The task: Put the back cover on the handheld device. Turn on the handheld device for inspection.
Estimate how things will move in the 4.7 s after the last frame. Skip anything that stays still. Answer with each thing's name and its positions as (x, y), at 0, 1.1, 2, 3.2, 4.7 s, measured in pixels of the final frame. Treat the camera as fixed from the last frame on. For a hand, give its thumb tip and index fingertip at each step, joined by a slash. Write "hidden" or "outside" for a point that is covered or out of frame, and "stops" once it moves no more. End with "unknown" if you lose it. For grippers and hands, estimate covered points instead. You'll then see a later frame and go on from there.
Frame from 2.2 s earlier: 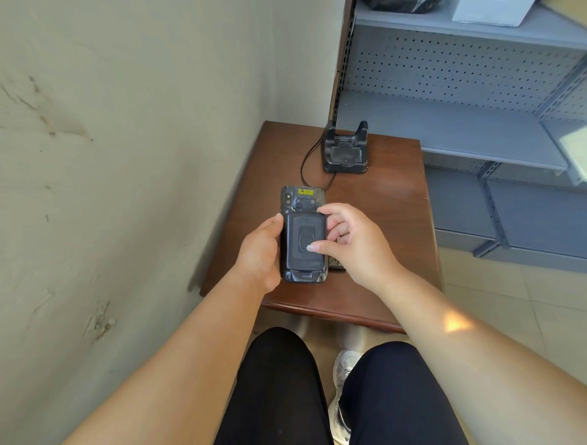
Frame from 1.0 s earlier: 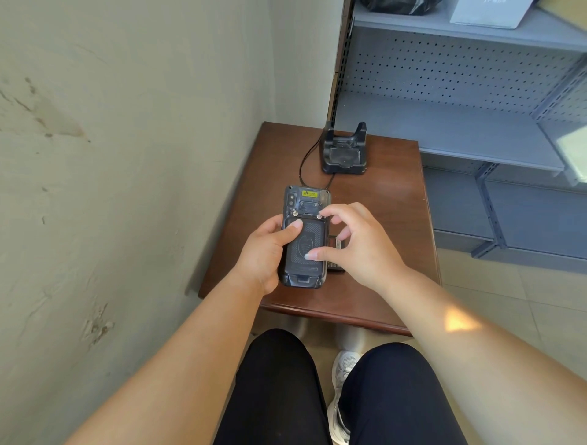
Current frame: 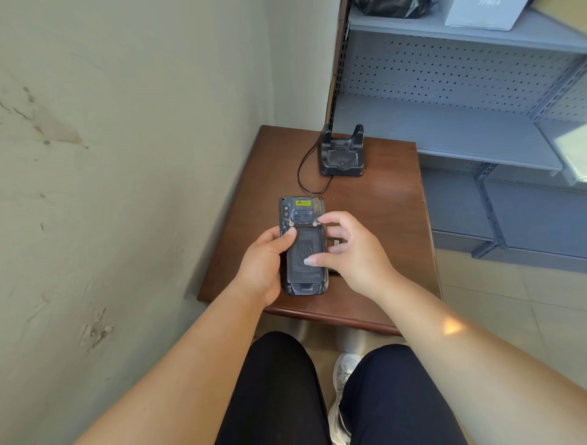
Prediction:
black back cover: (305, 256) (307, 259) (321, 247) hidden hidden
left hand: (295, 232)/(303, 230) (289, 228)/(303, 230) (303, 228)/(307, 221) (288, 224)/(282, 221) (280, 220)/(281, 198)
right hand: (306, 261)/(317, 221) (309, 263)/(325, 202) (291, 261)/(319, 210) (320, 233)/(317, 202) (323, 236)/(322, 211)

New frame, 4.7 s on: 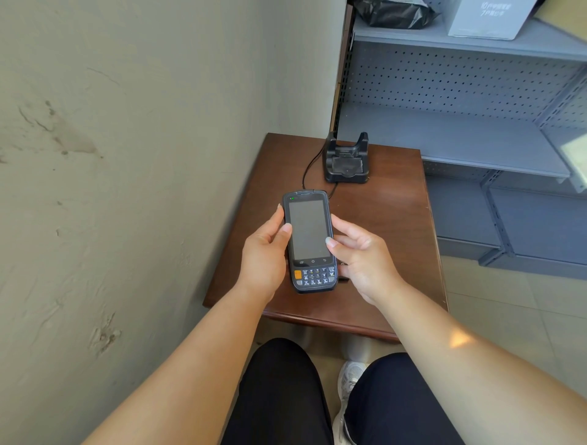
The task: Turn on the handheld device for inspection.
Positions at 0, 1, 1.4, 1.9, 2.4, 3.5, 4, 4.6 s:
black handheld scanner device: (310, 241) (309, 240) (309, 240) (306, 239) (305, 241) (291, 266) (283, 252) (280, 240)
left hand: (285, 227)/(286, 205) (284, 226)/(285, 205) (284, 226)/(284, 205) (283, 225)/(284, 203) (282, 227)/(283, 205) (276, 255)/(279, 250) (271, 241)/(271, 235) (270, 228)/(266, 224)
right hand: (328, 243)/(327, 217) (327, 242)/(327, 216) (327, 242)/(327, 216) (324, 241)/(325, 214) (323, 245)/(324, 216) (299, 262)/(305, 252) (293, 252)/(294, 248) (288, 241)/(293, 238)

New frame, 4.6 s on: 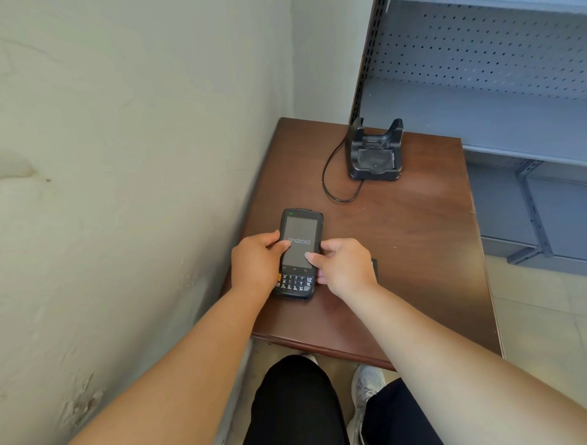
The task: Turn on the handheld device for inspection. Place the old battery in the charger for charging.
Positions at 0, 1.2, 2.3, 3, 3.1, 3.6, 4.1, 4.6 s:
black battery with red label: (372, 268) (367, 278) (394, 238) (380, 186) (380, 177) (382, 159) (386, 153) (386, 155)
left hand: (285, 238)/(280, 232) (361, 278)/(344, 265) (387, 258)/(382, 214) (380, 201)/(368, 166) (379, 191)/(369, 158) (377, 173)/(373, 143) (378, 165)/(382, 139) (378, 165)/(384, 144)
right hand: (307, 253)/(312, 248) (369, 281)/(375, 271) (391, 241)/(404, 240) (413, 185)/(403, 199) (411, 179)/(407, 184) (406, 170)/(403, 164) (404, 172)/(400, 167) (402, 172)/(398, 168)

